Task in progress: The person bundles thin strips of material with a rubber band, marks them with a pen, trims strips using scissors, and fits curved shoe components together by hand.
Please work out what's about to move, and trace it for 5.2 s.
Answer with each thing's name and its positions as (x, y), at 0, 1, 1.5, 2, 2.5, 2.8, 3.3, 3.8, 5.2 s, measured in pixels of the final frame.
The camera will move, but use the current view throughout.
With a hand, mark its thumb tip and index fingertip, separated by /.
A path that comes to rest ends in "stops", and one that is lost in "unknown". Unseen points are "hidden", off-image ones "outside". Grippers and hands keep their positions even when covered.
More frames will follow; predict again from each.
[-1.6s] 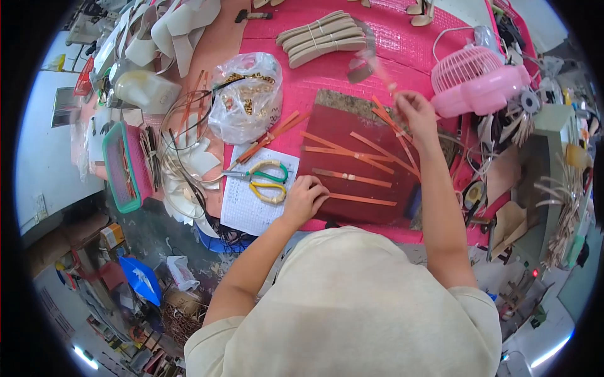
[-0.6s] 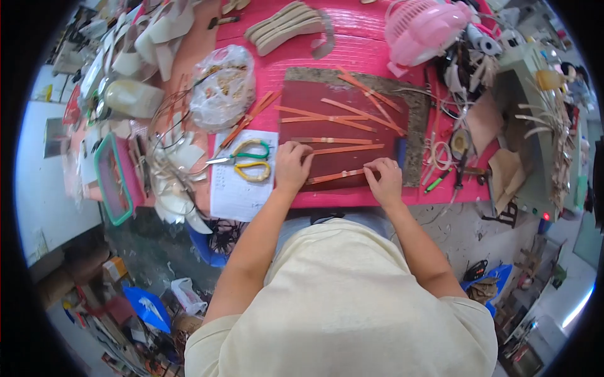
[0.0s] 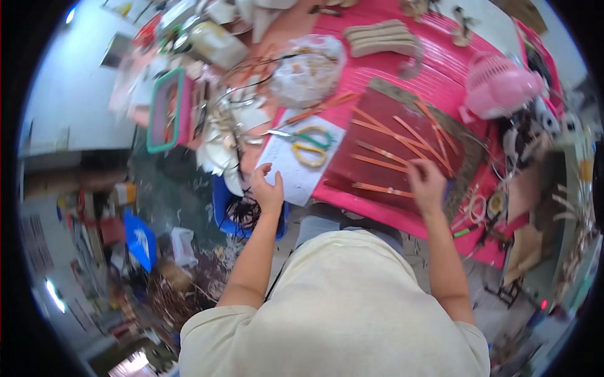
scissors with yellow and green handles: (300, 142) (307, 159) (317, 169) stops
bundle of long black strips with beige backing: (225, 106) (232, 93) (170, 114) (126, 152) (152, 112) (121, 139) (270, 291) (260, 281) (216, 269)
left hand: (279, 174)/(270, 166) (228, 94)/(227, 94) (143, 118)/(147, 112) (134, 189)/(142, 186) (113, 181)/(121, 184) (101, 220)/(110, 217) (244, 314)/(250, 293) (223, 289)/(231, 272) (182, 267)/(186, 255)
right hand: (412, 170)/(413, 165) (301, 182)/(319, 170) (188, 87)/(179, 104) (112, 80)/(100, 111) unknown

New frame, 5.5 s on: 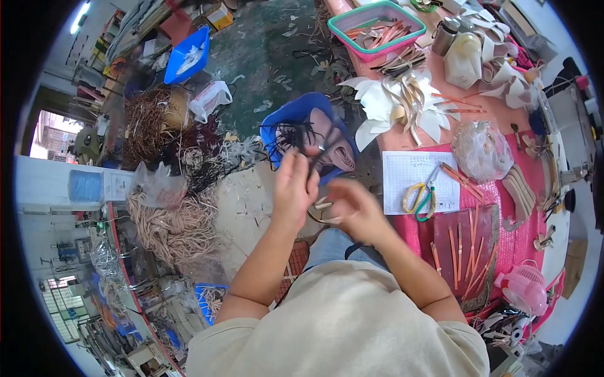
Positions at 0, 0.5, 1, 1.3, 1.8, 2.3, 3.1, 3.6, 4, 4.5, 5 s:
scissors with yellow and green handles: (426, 188) (426, 188) (426, 188) (426, 188) (426, 188) (425, 187) (450, 238) (476, 262) (465, 281) (457, 288) (442, 284)
bundle of long black strips with beige backing: (310, 174) (354, 218) (396, 245) (403, 249) (375, 232) (268, 238) (322, 247) (429, 273) (428, 289) stops
left hand: (301, 156)/(313, 151) (348, 208)/(364, 203) (385, 230)/(393, 235) (397, 247)/(404, 252) (366, 233)/(373, 242) (226, 241)/(225, 246) (303, 237)/(292, 248) (422, 275)/(418, 280) (423, 290)/(419, 295) (423, 298)/(418, 298) (428, 290)/(423, 295)
right hand: (336, 208)/(333, 188) (360, 235)/(360, 232) (418, 247)/(402, 240) (428, 225)/(418, 213) (419, 204)/(423, 191) (413, 200)/(430, 196) (432, 246)/(437, 237) (441, 278)/(460, 269) (438, 293)/(457, 285) (436, 295)/(453, 290) (431, 292)/(446, 287)

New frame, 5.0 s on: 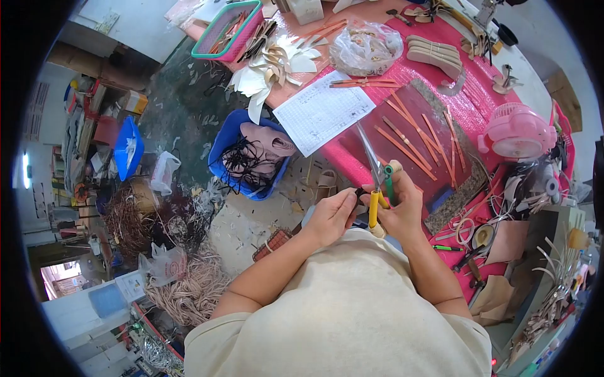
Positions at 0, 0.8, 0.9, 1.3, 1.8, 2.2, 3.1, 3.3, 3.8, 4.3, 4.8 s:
scissors with yellow and green handles: (378, 182) (410, 168) (428, 175) (448, 200) (437, 189) (441, 182) (441, 179) (442, 179) (520, 230) (456, 224) (463, 216)
bundle of long black strips with beige backing: (361, 193) (365, 193) (369, 194) (381, 173) (384, 166) (387, 163) (386, 160) (386, 161) (467, 198) (462, 197) (460, 197)
left hand: (354, 194)/(361, 205) (370, 193)/(365, 199) (362, 193)/(358, 196) (348, 156)/(342, 162) (361, 141)/(355, 146) (362, 140)/(358, 140) (362, 137)/(359, 136) (360, 138)/(358, 137) (440, 176)/(438, 176) (450, 183)/(447, 184) (449, 187)/(446, 187)
right hand: (367, 196)/(380, 180) (380, 190)/(394, 184) (390, 192)/(407, 188) (423, 199)/(432, 205) (418, 191)/(426, 199) (421, 184)/(429, 193) (421, 182)/(430, 191) (421, 183)/(429, 191) (498, 229)/(505, 234) (439, 227)/(423, 231) (446, 215)/(430, 221)

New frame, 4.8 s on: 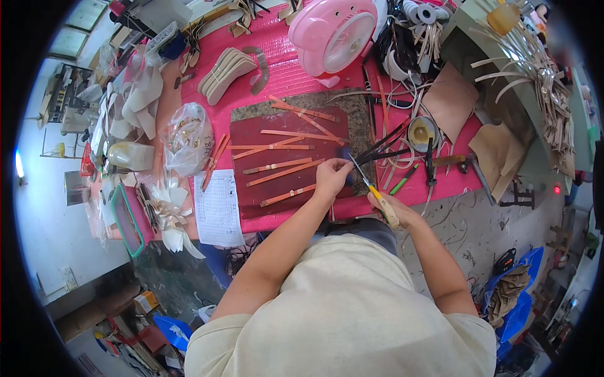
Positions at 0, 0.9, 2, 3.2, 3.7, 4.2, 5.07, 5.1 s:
scissors with yellow and green handles: (372, 189) (375, 177) (349, 179) (355, 166) (357, 166) (371, 193) (418, 233) (412, 233)
bundle of long black strips with beige backing: (370, 155) (343, 194) (288, 213) (299, 202) (299, 203) (300, 218) (395, 159) (396, 155)
left hand: (350, 164)/(350, 164) (339, 192)/(336, 185) (256, 224)/(259, 226) (263, 212)/(263, 209) (263, 211)/(262, 209) (263, 222)/(264, 222) (372, 172)/(373, 168) (374, 166)/(375, 163)
right hand: (366, 195)/(368, 204) (347, 198)/(359, 185) (328, 194)/(340, 186) (338, 185)/(349, 182) (341, 185)/(353, 180) (352, 211)/(363, 201) (407, 234)/(406, 228) (404, 233)/(403, 227)

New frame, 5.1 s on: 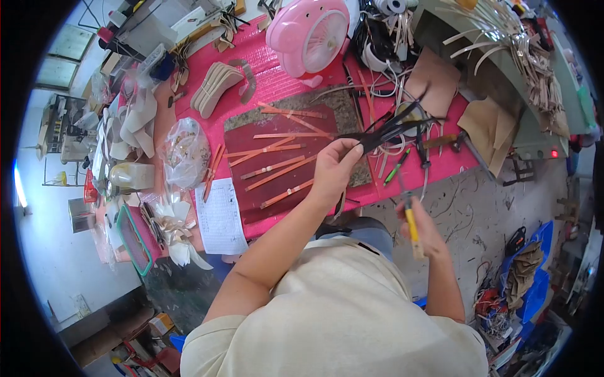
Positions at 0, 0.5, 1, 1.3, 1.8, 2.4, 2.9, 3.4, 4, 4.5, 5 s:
scissors with yellow and green handles: (410, 213) (386, 181) (388, 183) (396, 178) (371, 201) (335, 203) (318, 208) (344, 174) (347, 166) (349, 165) (431, 138)
bundle of long black strips with beige backing: (379, 137) (376, 140) (374, 144) (346, 196) (343, 230) (330, 235) (303, 233) (293, 220) (296, 201) (296, 201) (351, 166)
left hand: (360, 149)/(361, 147) (364, 149)/(363, 150) (362, 155)/(362, 156) (347, 187)/(344, 186) (345, 227)/(344, 227) (332, 239)/(327, 232) (306, 235)/(308, 233) (265, 238)/(265, 244) (264, 215)/(262, 212) (263, 214)/(262, 212) (320, 183)/(322, 184)
right hand: (401, 213)/(399, 209) (380, 186)/(381, 191) (387, 198)/(392, 193) (386, 196)/(395, 189) (365, 224)/(370, 214) (331, 230)/(333, 217) (311, 237)/(316, 223) (329, 193)/(339, 187) (337, 182)/(348, 176) (336, 181)/(348, 177) (408, 146)/(418, 144)

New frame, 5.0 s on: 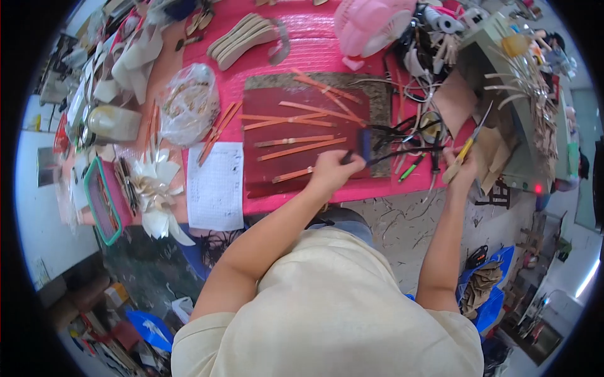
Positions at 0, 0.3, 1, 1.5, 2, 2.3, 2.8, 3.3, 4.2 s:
scissors with yellow and green handles: (466, 148) (432, 175) (412, 179) (423, 162) (394, 179) (379, 181) (368, 153) (369, 147) (378, 153)
bundle of long black strips with beige backing: (392, 155) (399, 137) (396, 139) (392, 173) (374, 196) (360, 207) (314, 185) stops
left hand: (359, 164)/(358, 166) (390, 138)/(390, 140) (392, 145)/(389, 145) (392, 171)/(390, 180) (370, 207)/(377, 205) (355, 213)/(362, 213) (281, 198)/(278, 200) (277, 188)/(274, 186) (277, 190)/(276, 189)
right hand: (445, 149)/(452, 149) (440, 172)/(426, 177) (404, 191)/(409, 195) (401, 175)/(410, 166) (378, 196)/(387, 178) (365, 205)/(374, 191) (353, 169)/(363, 162) (353, 165)/(366, 160) (360, 167)/(372, 161)

